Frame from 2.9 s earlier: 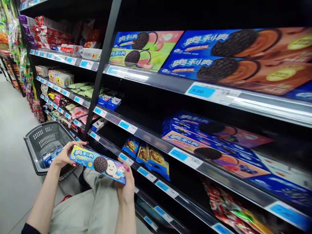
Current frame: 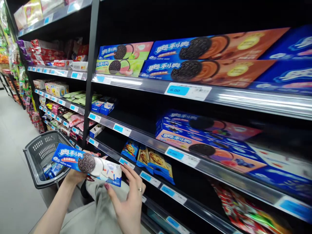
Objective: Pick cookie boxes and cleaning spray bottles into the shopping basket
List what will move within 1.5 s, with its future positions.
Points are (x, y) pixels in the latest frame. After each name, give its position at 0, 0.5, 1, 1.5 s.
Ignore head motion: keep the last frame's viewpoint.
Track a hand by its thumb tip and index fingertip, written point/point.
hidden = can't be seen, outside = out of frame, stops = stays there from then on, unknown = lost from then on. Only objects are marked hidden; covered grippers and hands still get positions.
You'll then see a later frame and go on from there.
blue and white birthday cake Oreo box: (87, 164) (84, 168) (82, 169) (100, 167)
right hand: (106, 180)/(119, 165) (105, 182)/(118, 166) (105, 183)/(117, 167) (114, 178)/(119, 163)

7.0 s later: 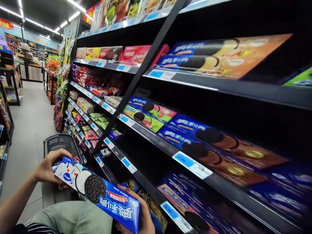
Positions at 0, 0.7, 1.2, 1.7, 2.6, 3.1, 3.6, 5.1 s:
blue and white birthday cake Oreo box: (96, 190) (96, 197) (98, 199) (146, 230) outside outside outside outside
left hand: (66, 184)/(72, 157) (69, 194)/(75, 166) unknown
right hand: (119, 224)/(126, 193) (121, 229)/(129, 198) outside/(132, 199) outside unknown

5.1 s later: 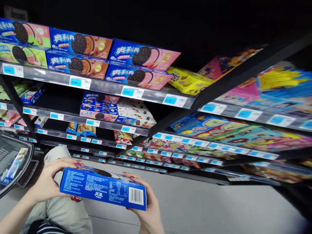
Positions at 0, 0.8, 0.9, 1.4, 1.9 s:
blue and white birthday cake Oreo box: (103, 187) (98, 181) (96, 181) (97, 182) (97, 191)
left hand: (77, 194)/(77, 169) (72, 183)/(72, 160) (71, 181)/(71, 158) (65, 175)/(64, 167) (57, 182)/(58, 172)
right hand: (124, 201)/(128, 178) (117, 196)/(125, 177) (115, 196)/(125, 178) (122, 195)/(128, 196) (126, 205)/(133, 203)

